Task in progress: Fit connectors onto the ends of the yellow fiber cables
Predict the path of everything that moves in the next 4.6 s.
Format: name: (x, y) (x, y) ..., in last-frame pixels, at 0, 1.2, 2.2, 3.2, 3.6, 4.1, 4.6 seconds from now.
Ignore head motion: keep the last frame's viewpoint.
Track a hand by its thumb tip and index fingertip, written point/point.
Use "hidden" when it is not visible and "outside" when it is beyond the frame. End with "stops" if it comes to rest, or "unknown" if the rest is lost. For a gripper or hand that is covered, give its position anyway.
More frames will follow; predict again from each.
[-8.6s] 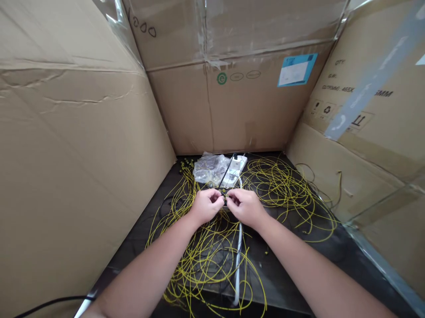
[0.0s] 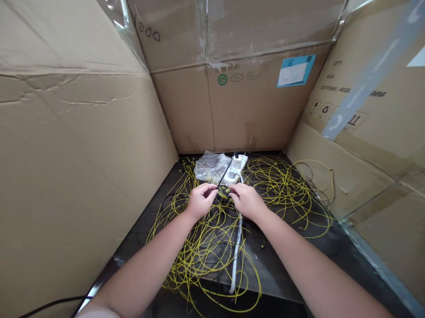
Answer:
yellow fiber cable: (224, 189) (233, 189) (234, 177) (225, 187) (230, 188) (225, 188) (244, 179)
left hand: (218, 191)/(219, 189) (233, 196)/(236, 195) (206, 186)/(211, 184) (218, 193)/(223, 192) (220, 194)/(224, 193) (219, 193)/(223, 193) (216, 193)/(221, 194)
right hand: (231, 193)/(228, 192) (234, 192)/(238, 200) (259, 172)/(261, 172) (234, 190)/(234, 176) (238, 185)/(240, 194) (230, 192)/(227, 187) (268, 164)/(268, 173)

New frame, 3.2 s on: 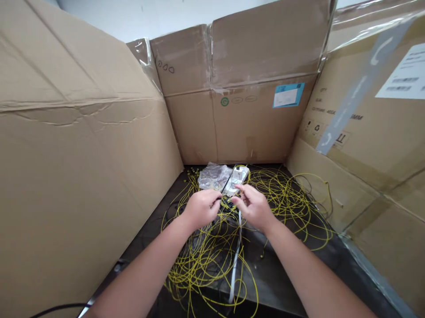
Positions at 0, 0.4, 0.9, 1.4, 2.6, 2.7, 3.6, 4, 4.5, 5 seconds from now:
yellow fiber cable: (226, 196) (230, 196) (226, 196) (243, 188) hidden hidden hidden hidden hidden hidden
left hand: (219, 201)/(224, 200) (221, 202)/(225, 201) (220, 201)/(224, 201) (218, 202)/(222, 202) (225, 207)/(227, 206) (226, 208)/(227, 207) (234, 213)/(236, 214) (237, 216)/(234, 217) (231, 206)/(230, 209) (233, 201)/(235, 204)
right hand: (234, 199)/(234, 186) (238, 194)/(240, 203) (230, 200)/(228, 196) (264, 176)/(265, 184) (265, 179)/(285, 162) (261, 180)/(281, 162) (271, 174)/(287, 168) (268, 175)/(281, 170) (261, 180)/(264, 174) (236, 200)/(234, 205)

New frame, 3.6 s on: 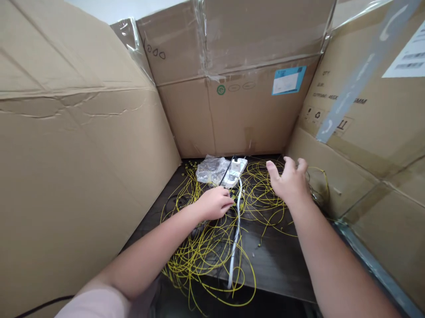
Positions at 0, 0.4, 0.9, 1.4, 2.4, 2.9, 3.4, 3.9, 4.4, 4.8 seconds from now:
yellow fiber cable: hidden hidden hidden (231, 189) (229, 198) (227, 190) (229, 191) (231, 185) (243, 185) (226, 190)
left hand: (232, 204)/(234, 205) (235, 208)/(232, 208) (228, 198)/(228, 201) (231, 193)/(232, 196) (225, 197)/(227, 202) (225, 192)/(224, 202) (227, 195)/(230, 190) (223, 188)/(225, 190) (222, 189)/(225, 190) (225, 194)/(228, 194)
right hand: (268, 164)/(285, 157) (265, 166)/(279, 160) (258, 170)/(261, 164) (233, 192)/(232, 196) (233, 205)/(236, 204) (228, 192)/(227, 193) (228, 196)/(228, 202) (238, 185)/(239, 190) (278, 170)/(283, 177) (227, 195)/(226, 186)

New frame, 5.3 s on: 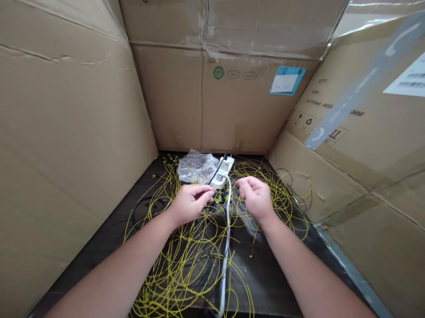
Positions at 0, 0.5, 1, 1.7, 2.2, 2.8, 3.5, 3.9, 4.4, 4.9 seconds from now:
yellow fiber cable: (227, 185) (223, 188) (220, 203) (239, 185) (219, 196) (232, 182) hidden hidden hidden hidden
left hand: (213, 194)/(216, 196) (216, 197)/(219, 201) (220, 203)/(222, 207) (214, 193)/(215, 195) (217, 198)/(219, 200) (210, 189)/(211, 193) (215, 202)/(217, 198) (176, 162)/(179, 162) (159, 181)/(164, 178) (161, 175)/(161, 174)
right hand: (240, 180)/(238, 186) (229, 187)/(227, 183) (220, 207)/(220, 212) (271, 169)/(268, 177) (221, 198)/(218, 200) (252, 175)/(249, 178) (266, 168)/(293, 171) (294, 165)/(286, 175) (274, 169)/(274, 178) (274, 169)/(273, 176)

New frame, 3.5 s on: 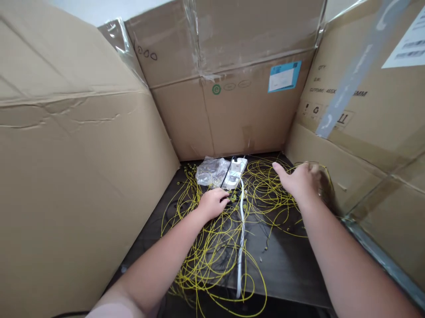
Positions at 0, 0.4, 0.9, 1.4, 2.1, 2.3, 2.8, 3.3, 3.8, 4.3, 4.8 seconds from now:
yellow fiber cable: hidden hidden hidden (184, 180) (227, 188) (228, 190) (233, 192) (228, 193) stops
left hand: (230, 200)/(231, 196) (193, 169)/(196, 169) (183, 186)/(187, 184) (183, 182)/(183, 181) (229, 195)/(230, 185) (231, 192)/(230, 188) (235, 199)/(239, 192) (228, 195)/(230, 197) (228, 193)/(229, 194) (228, 193)/(230, 196) (226, 193)/(227, 197)
right hand: (275, 164)/(307, 163) (298, 157)/(296, 169) (279, 164)/(282, 173) (278, 164)/(281, 171) (230, 199)/(224, 193) (233, 196)/(225, 194) (230, 194)/(231, 183) (229, 192)/(230, 185) (230, 193)/(229, 192) (230, 192)/(227, 190) (232, 194)/(225, 194)

